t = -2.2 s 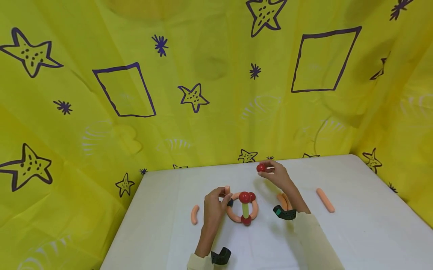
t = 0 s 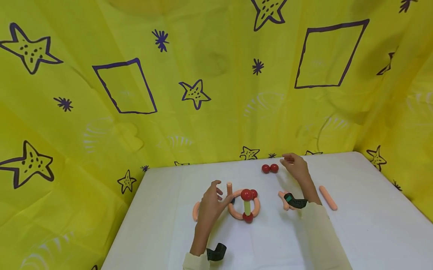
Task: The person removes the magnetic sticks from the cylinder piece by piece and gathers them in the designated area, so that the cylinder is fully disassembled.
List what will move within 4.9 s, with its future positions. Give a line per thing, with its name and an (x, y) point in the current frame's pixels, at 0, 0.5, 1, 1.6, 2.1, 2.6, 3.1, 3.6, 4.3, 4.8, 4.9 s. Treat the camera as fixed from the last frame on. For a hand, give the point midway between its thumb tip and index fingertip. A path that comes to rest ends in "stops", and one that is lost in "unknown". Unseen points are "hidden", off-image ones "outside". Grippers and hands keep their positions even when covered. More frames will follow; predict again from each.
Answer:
red magnetic ball: (246, 195) (246, 195) (246, 195) (246, 195) (247, 195) (247, 197) (249, 192) (250, 191) (256, 176) stops
left hand: (230, 190) (228, 205) (248, 204) (258, 206) (257, 207) (256, 209) (254, 213) stops
right hand: (286, 158) (277, 165) (255, 192) (247, 197) (248, 197) (248, 199) (250, 194) (251, 192) (258, 176) stops

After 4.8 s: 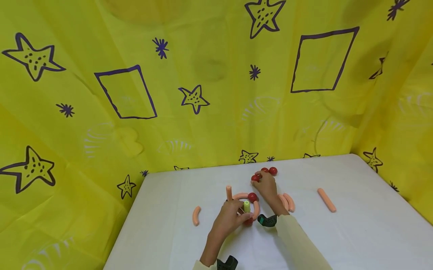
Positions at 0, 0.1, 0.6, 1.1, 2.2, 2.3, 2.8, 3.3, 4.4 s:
right hand: (257, 179) (258, 179) (263, 177) (261, 179) (257, 179) (254, 183) (250, 204) (248, 210) (253, 215)

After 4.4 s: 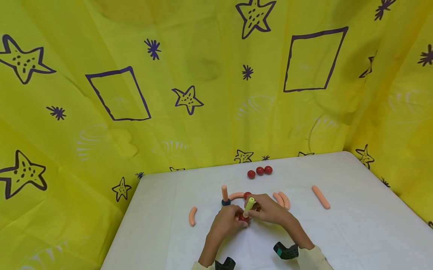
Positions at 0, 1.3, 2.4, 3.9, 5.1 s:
straight light green stick: (249, 205) (250, 196) (311, 184) (325, 194) (325, 194)
right hand: (249, 214) (252, 197) (314, 182) (333, 194) (336, 194)

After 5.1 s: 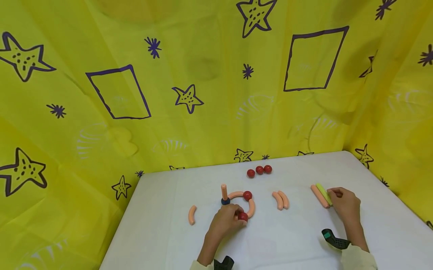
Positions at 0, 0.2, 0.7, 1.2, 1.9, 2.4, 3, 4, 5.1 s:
straight peach stick: (224, 192) (224, 192) (224, 192) (224, 192) (224, 192) (224, 190) (234, 192) (236, 190) (244, 183)
left hand: (249, 219) (248, 220) (248, 219) (246, 212) (225, 205) (226, 203) stops
right hand: (335, 193) (335, 193) (338, 189) (317, 175) (238, 192) (227, 198) (233, 197) (234, 196) (245, 186)

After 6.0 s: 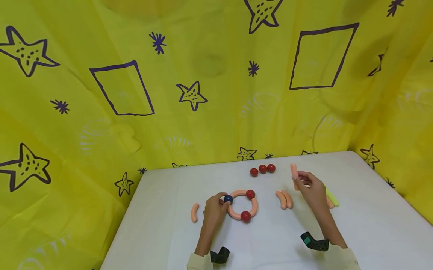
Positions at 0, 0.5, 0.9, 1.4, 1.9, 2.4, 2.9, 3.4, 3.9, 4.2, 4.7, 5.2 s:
straight peach stick: (295, 176) (328, 181) (337, 188) (332, 190) stops
left hand: (231, 199) (231, 199) (231, 199) (231, 199) (231, 199) (231, 199) (231, 199) (230, 199) (240, 210) (244, 219) stops
right hand: (299, 175) (333, 180) (343, 188) (340, 191) (341, 192) (343, 192) (336, 182) (284, 184) (249, 214) stops

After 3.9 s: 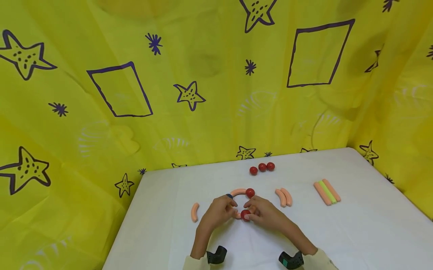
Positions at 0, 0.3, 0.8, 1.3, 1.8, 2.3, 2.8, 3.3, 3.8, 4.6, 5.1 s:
blue magnetic ball: (229, 197) (229, 197) (229, 197) (229, 198) (230, 197) (230, 198) (233, 197) (243, 198) stops
red magnetic ball: (245, 215) (245, 215) (245, 215) (247, 214) (247, 214) (247, 214) (241, 219) (236, 220) stops
red magnetic ball: (250, 193) (250, 193) (250, 193) (250, 193) (250, 193) (252, 193) (256, 199) (261, 212) (261, 216) stops
curved peach stick: (237, 215) (238, 215) (237, 215) (236, 217) (235, 217) (234, 216) (230, 214) (232, 202) (232, 203) stops
curved peach stick: (239, 191) (239, 191) (239, 191) (239, 191) (239, 191) (240, 191) (244, 194) (253, 201) (253, 200) hidden hidden
curved peach stick: (254, 203) (254, 203) (254, 203) (254, 203) (254, 206) (255, 208) (253, 216) (250, 225) stops
left hand: (239, 209) (244, 218) (243, 216) (243, 218) (240, 213) (239, 216) (235, 212) (235, 212) (235, 205) stops
right hand: (248, 213) (248, 216) (247, 216) (248, 216) (249, 211) (252, 195) (254, 202) (259, 215) (253, 199) (245, 198) (246, 197)

